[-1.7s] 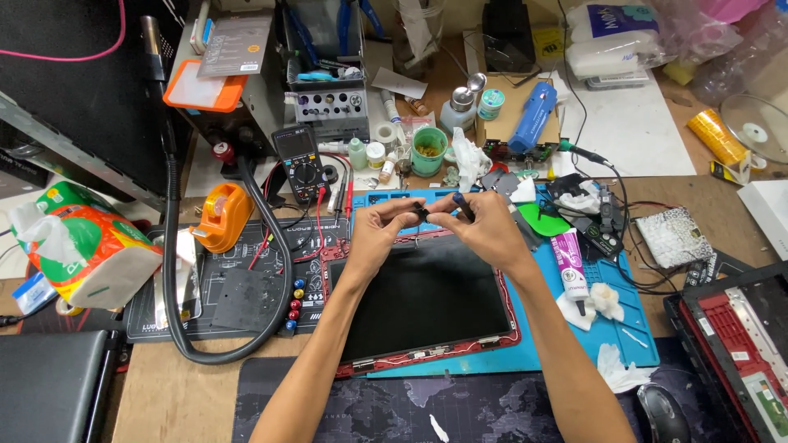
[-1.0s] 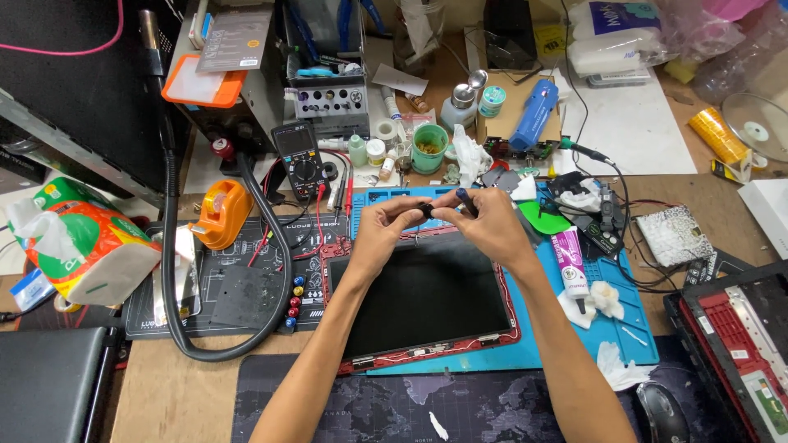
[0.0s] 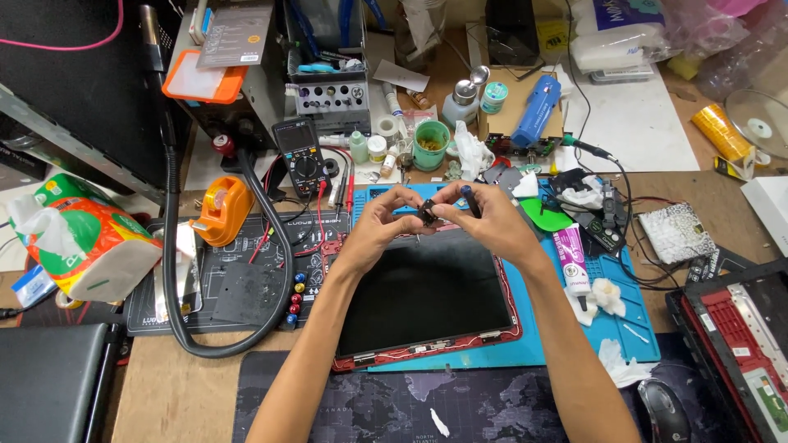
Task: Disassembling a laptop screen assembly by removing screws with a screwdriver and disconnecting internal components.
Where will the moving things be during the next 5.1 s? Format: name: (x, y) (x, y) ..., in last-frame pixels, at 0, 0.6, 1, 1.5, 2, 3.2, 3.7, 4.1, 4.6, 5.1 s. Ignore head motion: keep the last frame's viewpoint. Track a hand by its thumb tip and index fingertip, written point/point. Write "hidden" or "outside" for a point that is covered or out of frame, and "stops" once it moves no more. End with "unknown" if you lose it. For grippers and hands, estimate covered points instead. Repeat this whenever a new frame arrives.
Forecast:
dark-handled precision screwdriver: (473, 206) (489, 198) (495, 198) (542, 192) (575, 185) (569, 191) (529, 199) (528, 183) (511, 355) (523, 403)
small black plastic piece: (427, 213) (431, 207) (435, 211) (497, 203) (542, 198) (540, 203) hidden hidden hidden hidden
left hand: (428, 220)/(425, 201) (425, 216)/(428, 198) (430, 219)/(433, 200) (456, 231)/(463, 204) (472, 242)/(480, 223) (470, 241)/(477, 225) (450, 248)/(457, 231) (421, 250)/(428, 232) (408, 236)/(415, 227) (419, 235)/(414, 230)
right hand: (434, 208)/(430, 203) (448, 205)/(445, 194) (455, 206)/(454, 200) (511, 200)/(510, 198) (553, 199)/(557, 197) (549, 205)/(544, 202) (506, 211)/(505, 208) (511, 180)/(513, 195) (465, 284)/(453, 299) (482, 353)/(462, 341)

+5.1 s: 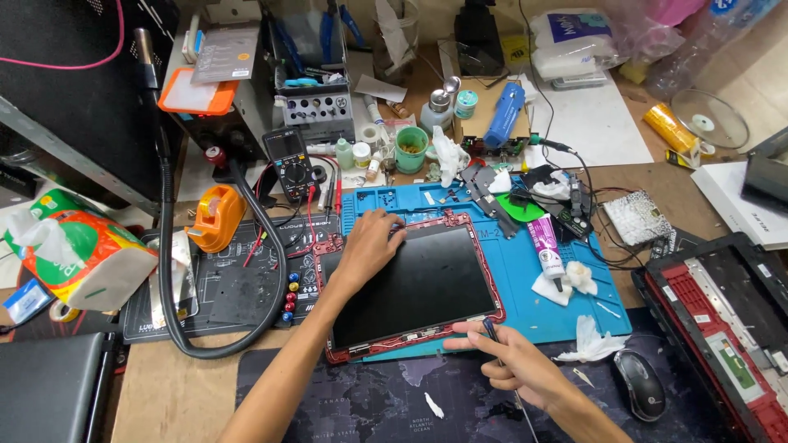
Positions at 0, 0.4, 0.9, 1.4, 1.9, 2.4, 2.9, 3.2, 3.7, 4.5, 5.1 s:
dark-handled precision screwdriver: (508, 375) (500, 370) (501, 371) (500, 370) (500, 371) (498, 372) (497, 373) (497, 373) (498, 373) (495, 379) (494, 382)
left hand: (404, 232)/(400, 228) (406, 222)/(400, 228) (386, 224)/(398, 226) (385, 231)/(399, 228) (380, 218)/(389, 216) (369, 207)/(358, 206) (358, 204)/(346, 206) (340, 201)/(339, 201) (330, 196)/(339, 200) (397, 233)/(385, 230) (397, 225)/(384, 235)

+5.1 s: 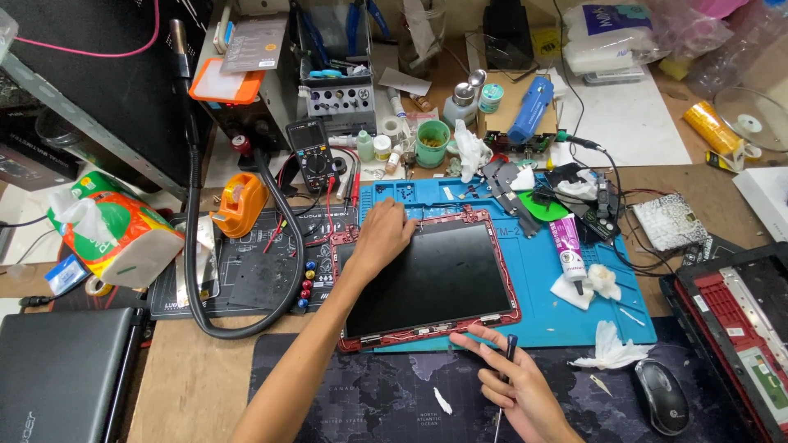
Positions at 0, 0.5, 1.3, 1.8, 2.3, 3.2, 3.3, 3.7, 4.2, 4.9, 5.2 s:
red-framed laptop screen assembly: (426, 278) (426, 278) (423, 279) (411, 283) (406, 290) (424, 294) (421, 289) stops
dark-handled precision screwdriver: (505, 381) (497, 384) (491, 390) (496, 385) (498, 373) (506, 282) (502, 279) (498, 270) (500, 268) (500, 236) (505, 227)
left hand: (414, 219)/(401, 229) (409, 219)/(399, 230) (414, 215)/(399, 221) (402, 214)/(388, 234) (367, 227)/(371, 249) (363, 279)/(361, 306) (361, 276)/(358, 302) (364, 271)/(355, 298) (362, 251)/(349, 282) (350, 201)/(348, 205) (341, 201)/(343, 206)
right hand: (486, 343)/(466, 328) (483, 347)/(466, 330) (482, 352)/(468, 336) (482, 347)/(472, 329) (485, 330)/(473, 307) (496, 272)/(474, 260) (492, 269)/(473, 258) (488, 256)/(473, 254) (486, 257)/(482, 271) (495, 222)/(496, 192) (504, 218)/(510, 190)

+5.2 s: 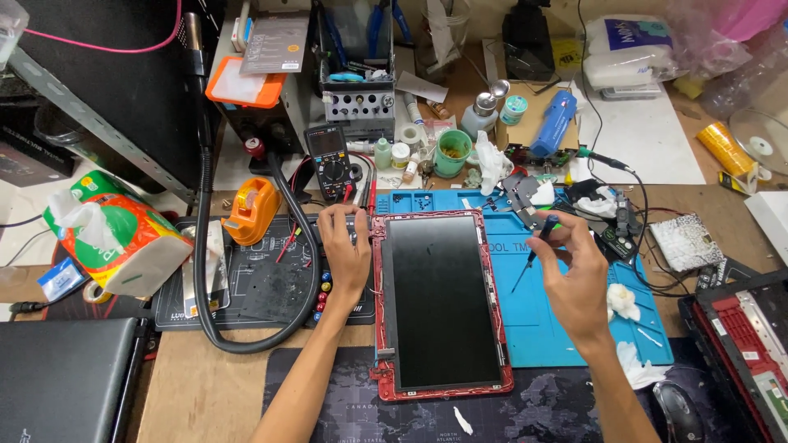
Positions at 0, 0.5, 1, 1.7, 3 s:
dark-handled precision screwdriver: (536, 249) (536, 249) (522, 239) (336, 129) hidden
right hand: (535, 240)/(542, 212) (542, 239)/(557, 209) (525, 234)/(536, 206) (339, 129)/(330, 124) (400, 177)/(396, 160)

